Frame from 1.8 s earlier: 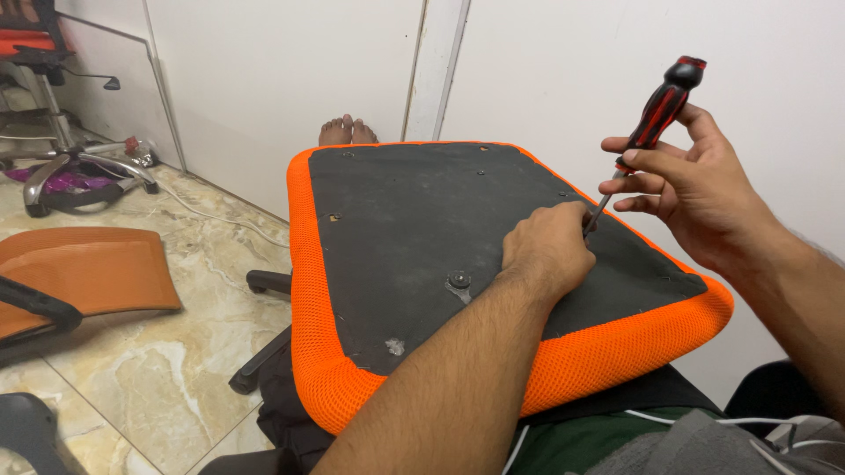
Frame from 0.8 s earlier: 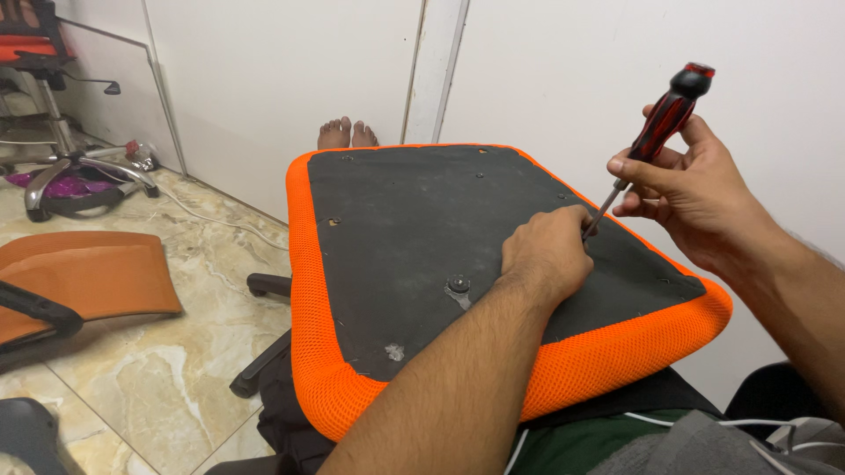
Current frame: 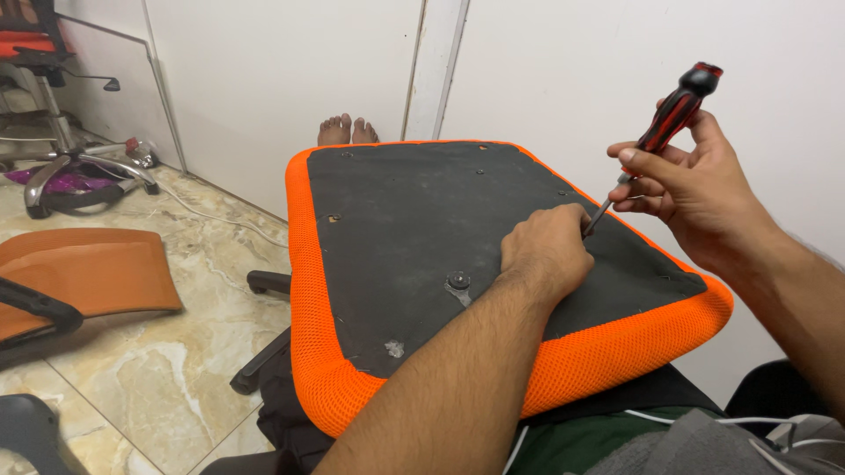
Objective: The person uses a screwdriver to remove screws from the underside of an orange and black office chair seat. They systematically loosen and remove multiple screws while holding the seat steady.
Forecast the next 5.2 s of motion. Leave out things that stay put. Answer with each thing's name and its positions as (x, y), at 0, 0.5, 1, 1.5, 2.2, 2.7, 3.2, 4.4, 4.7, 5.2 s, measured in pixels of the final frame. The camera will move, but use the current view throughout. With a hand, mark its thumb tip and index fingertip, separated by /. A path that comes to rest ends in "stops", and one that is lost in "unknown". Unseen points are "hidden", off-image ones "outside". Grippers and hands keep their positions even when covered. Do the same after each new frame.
red and black screwdriver: (654, 139) (641, 132) (647, 136) (645, 138) (651, 139) (645, 144) (633, 141) (634, 144) (623, 141) (632, 142)
right hand: (631, 157)/(663, 116) (627, 160)/(661, 102) (626, 163)/(663, 106) (633, 159)/(665, 108) (626, 161)/(658, 113) (629, 165)/(656, 117) (617, 163)/(641, 119) (613, 172)/(635, 122) (615, 174)/(637, 117) (615, 171)/(646, 113)

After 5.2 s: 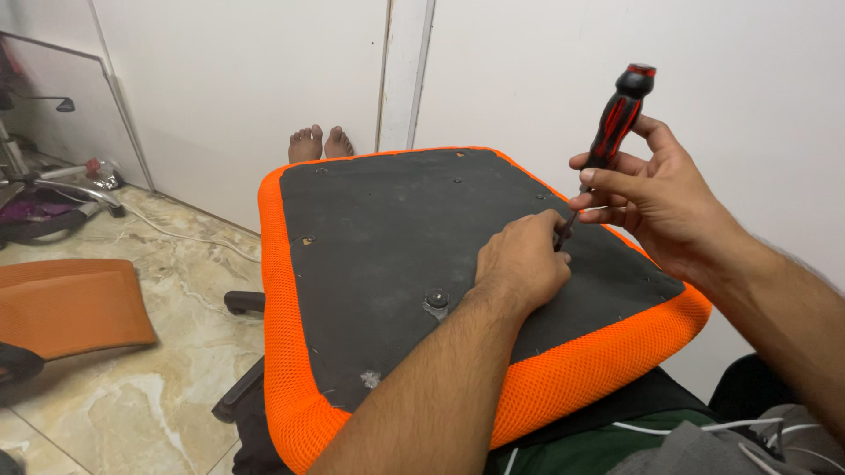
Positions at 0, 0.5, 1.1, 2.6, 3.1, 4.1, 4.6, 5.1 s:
red and black screwdriver: (605, 144) (624, 140) (623, 139) (647, 146) (638, 181) (604, 211) (595, 215) (625, 196)
left hand: (562, 260)/(561, 239) (555, 260)/(564, 239) (563, 270)/(567, 243) (563, 264)/(564, 240) (569, 255)/(541, 248) (570, 265)/(553, 250) stops
right hand: (590, 174)/(616, 114) (596, 168)/(621, 116) (603, 165)/(625, 122) (614, 158)/(627, 123) (622, 159)/(606, 159) (574, 219)/(566, 205) (570, 231)/(564, 210) (586, 191)/(582, 179)

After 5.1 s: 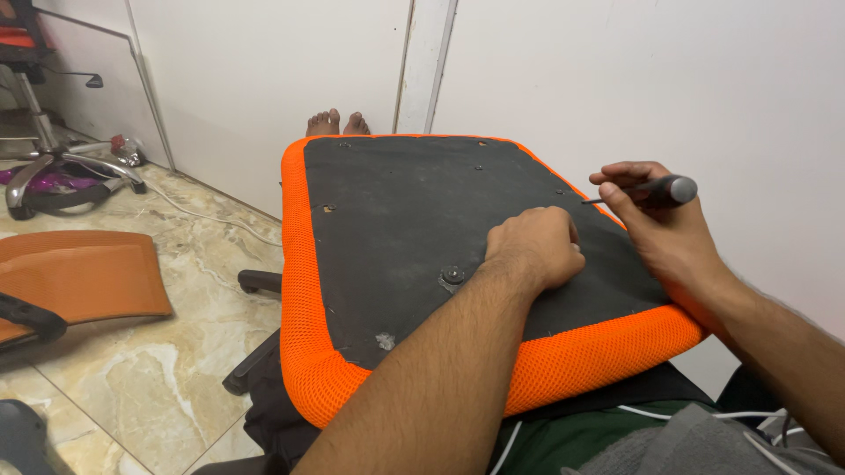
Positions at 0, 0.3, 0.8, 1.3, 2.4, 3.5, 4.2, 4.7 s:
red and black screwdriver: (643, 194) (663, 192) (678, 178) (680, 178) (665, 185) (682, 184) (686, 179) (653, 156)
left hand: (570, 258)/(571, 249) (572, 262)/(571, 253) (580, 253)/(565, 244) (571, 259)/(574, 249) (573, 259)/(564, 239) (576, 263)/(578, 253) (578, 273)/(576, 260) (592, 257)/(580, 250)
right hand: (605, 187)/(602, 175) (627, 174)/(629, 155) (660, 149)/(642, 155) (636, 169)/(639, 165) (619, 176)/(620, 172) (639, 164)/(636, 165) (666, 146)/(651, 154) (643, 165)/(631, 144)

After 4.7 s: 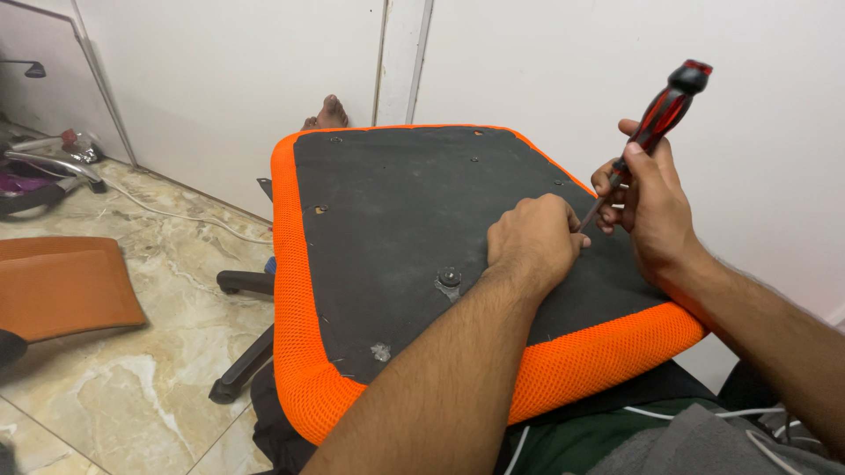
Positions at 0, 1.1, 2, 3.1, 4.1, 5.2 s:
red and black screwdriver: (644, 139) (615, 129) (639, 141) (615, 130) stops
left hand: (585, 246)/(572, 238) (588, 224)/(576, 220) (565, 248)/(571, 230) (572, 250)/(569, 236) stops
right hand: (635, 149)/(620, 127) (604, 162)/(605, 147) (624, 151)/(611, 144) (604, 162)/(604, 148) (606, 160)/(596, 154) (609, 161)/(596, 154)

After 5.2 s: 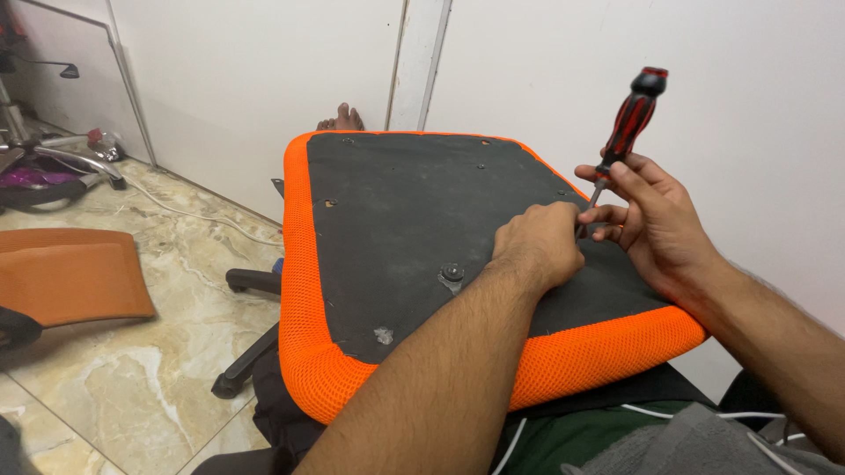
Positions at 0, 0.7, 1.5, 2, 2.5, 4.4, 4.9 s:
red and black screwdriver: (619, 142) (627, 142) (625, 141) (628, 143) (620, 143) (590, 138) (589, 136)
left hand: (572, 260)/(570, 239) (576, 254)/(573, 237) (574, 257)/(573, 237) (570, 258)/(571, 239) (575, 259)/(575, 240) (572, 237)/(573, 230) (572, 243)/(574, 226)

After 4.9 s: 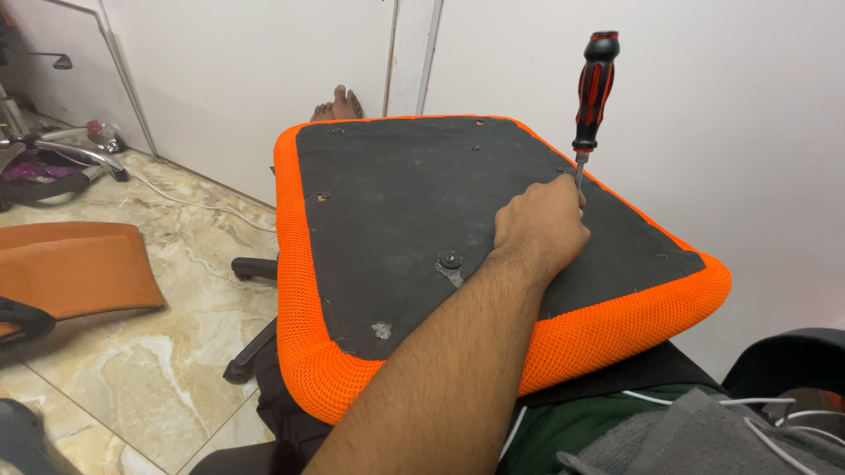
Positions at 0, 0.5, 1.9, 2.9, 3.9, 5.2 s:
red and black screwdriver: (589, 115) (592, 115) (621, 114) (643, 126) (677, 158) (674, 153)
left hand: (573, 227)/(575, 209) (571, 229)/(574, 206) (581, 226)/(575, 216) (570, 241)/(579, 218) stops

